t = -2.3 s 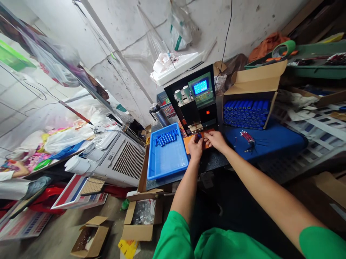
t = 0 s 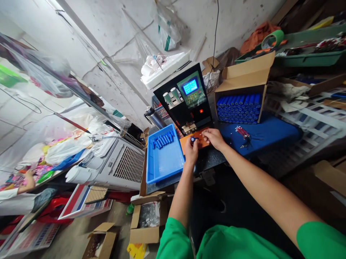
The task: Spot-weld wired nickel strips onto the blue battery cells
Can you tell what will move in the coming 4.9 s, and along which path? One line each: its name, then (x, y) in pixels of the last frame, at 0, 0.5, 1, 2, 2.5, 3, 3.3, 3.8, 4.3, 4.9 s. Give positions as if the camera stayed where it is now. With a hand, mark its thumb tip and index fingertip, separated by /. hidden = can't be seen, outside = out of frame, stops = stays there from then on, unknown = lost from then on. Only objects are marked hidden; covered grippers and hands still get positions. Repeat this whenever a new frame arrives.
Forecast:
blue battery cell: (193, 141) (192, 138) (193, 138) (193, 137) (193, 139) (193, 138) (193, 137) (193, 137) (198, 137) (207, 132)
nickel strip with wire lead: (203, 136) (201, 135) (201, 135) (196, 134) (196, 134) (195, 134) (195, 134) (195, 134) (201, 137) (211, 130)
right hand: (201, 132)/(203, 135) (200, 132)/(203, 135) (200, 132)/(203, 135) (196, 133)/(199, 135) (194, 133)/(196, 135) (194, 133)/(196, 135) (194, 133)/(196, 135) (193, 133)/(196, 135) (196, 139)/(198, 139) (209, 129)/(208, 130)

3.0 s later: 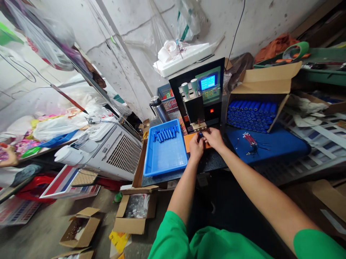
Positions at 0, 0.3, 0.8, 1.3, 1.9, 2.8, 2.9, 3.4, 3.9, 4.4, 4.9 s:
blue battery cell: (200, 136) (200, 136) (199, 135) (205, 136) (217, 132) (276, 102) (275, 103) (276, 103) hidden hidden hidden
nickel strip with wire lead: (203, 132) (203, 132) (203, 132) (208, 137) (221, 131) hidden hidden hidden hidden hidden hidden
left hand: (203, 138)/(204, 132) (203, 138)/(203, 132) (203, 138)/(204, 133) (206, 139)/(204, 137) (204, 137)/(203, 135) (205, 137)/(205, 139) stops
right hand: (201, 131)/(203, 134) (201, 131)/(203, 133) (201, 131)/(204, 134) (203, 138)/(205, 138) (219, 129)/(217, 131) (277, 105)/(275, 103) (277, 105)/(276, 103) (276, 107)/(279, 101) (275, 108)/(273, 109) (247, 130)/(249, 133) (234, 133)/(238, 138)

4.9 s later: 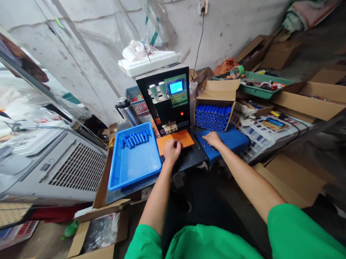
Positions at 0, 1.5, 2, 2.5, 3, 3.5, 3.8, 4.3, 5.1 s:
nickel strip with wire lead: hidden (164, 186) (162, 180) (174, 166) (180, 145) stops
left hand: (178, 142)/(179, 143) (161, 185)/(166, 179) (158, 184)/(163, 177) (174, 171)/(176, 165) (132, 149)/(127, 151) (139, 143)/(126, 147) (137, 144)/(125, 148) (139, 145)/(126, 144) (141, 149)/(136, 147)
right hand: (202, 136)/(206, 140) (166, 171)/(170, 175) (161, 178)/(164, 179) (173, 167)/(177, 169) (181, 143)/(183, 145) (180, 143)/(181, 145) stops

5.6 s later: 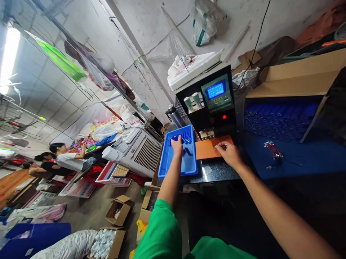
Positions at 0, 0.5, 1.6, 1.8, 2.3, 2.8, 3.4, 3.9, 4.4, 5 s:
blue battery cell: (176, 139) (195, 138) (200, 138) stops
blue battery cell: (183, 153) (183, 153) (183, 153) (183, 153) (183, 153) (183, 153) (185, 154) (187, 143) (194, 140) (194, 141)
blue battery cell: (188, 151) (188, 151) (188, 151) (188, 151) (188, 151) (188, 151) (183, 158) (184, 146) (191, 142) (190, 143)
left hand: (181, 135)/(179, 136) (201, 136)/(197, 136) (209, 140)/(205, 136) (209, 141)/(206, 136) (193, 142)/(193, 137) (187, 167)/(189, 164) (185, 157)/(188, 154) (192, 145)/(188, 140) (199, 140)/(195, 137) (198, 141)/(194, 138)

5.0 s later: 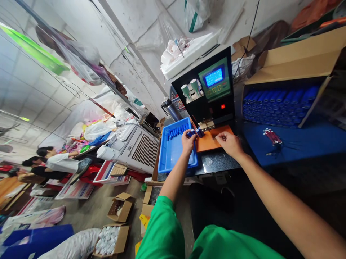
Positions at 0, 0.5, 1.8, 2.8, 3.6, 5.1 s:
nickel strip with wire lead: (215, 137) (215, 137) (213, 129) stops
blue battery cell: (188, 136) (185, 139) (207, 133) stops
left hand: (196, 134)/(191, 131) (191, 136)/(188, 134) (212, 135)/(213, 130) stops
right hand: (217, 137)/(217, 138) (216, 137)/(217, 138) (214, 128)/(217, 130) (211, 129)/(212, 130) (211, 130)/(212, 131) (211, 132)/(213, 131)

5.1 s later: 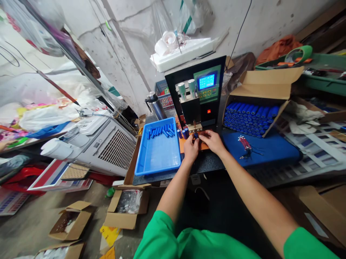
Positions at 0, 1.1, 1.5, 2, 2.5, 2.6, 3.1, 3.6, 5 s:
nickel strip with wire lead: (199, 135) (202, 136) (205, 136) (203, 141) (203, 140) (203, 139) (204, 144) (206, 135) hidden
blue battery cell: (195, 137) (198, 136) (198, 136) (198, 136) (198, 136) (197, 136) (198, 147) (197, 137) (195, 136)
left hand: (198, 138)/(198, 133) (201, 149)/(200, 151) (201, 142)/(199, 144) (204, 138)/(202, 145) (198, 141)/(198, 142) (199, 142)/(198, 140) (200, 150)/(201, 141) (200, 138)/(199, 140) (198, 138)/(198, 134)
right hand: (198, 135)/(199, 135) (201, 135)/(203, 140) (203, 133)/(205, 138) (200, 138)/(205, 142) (201, 138)/(206, 141) (201, 138)/(207, 141) (203, 142)/(206, 144) (204, 133)/(207, 136) unknown

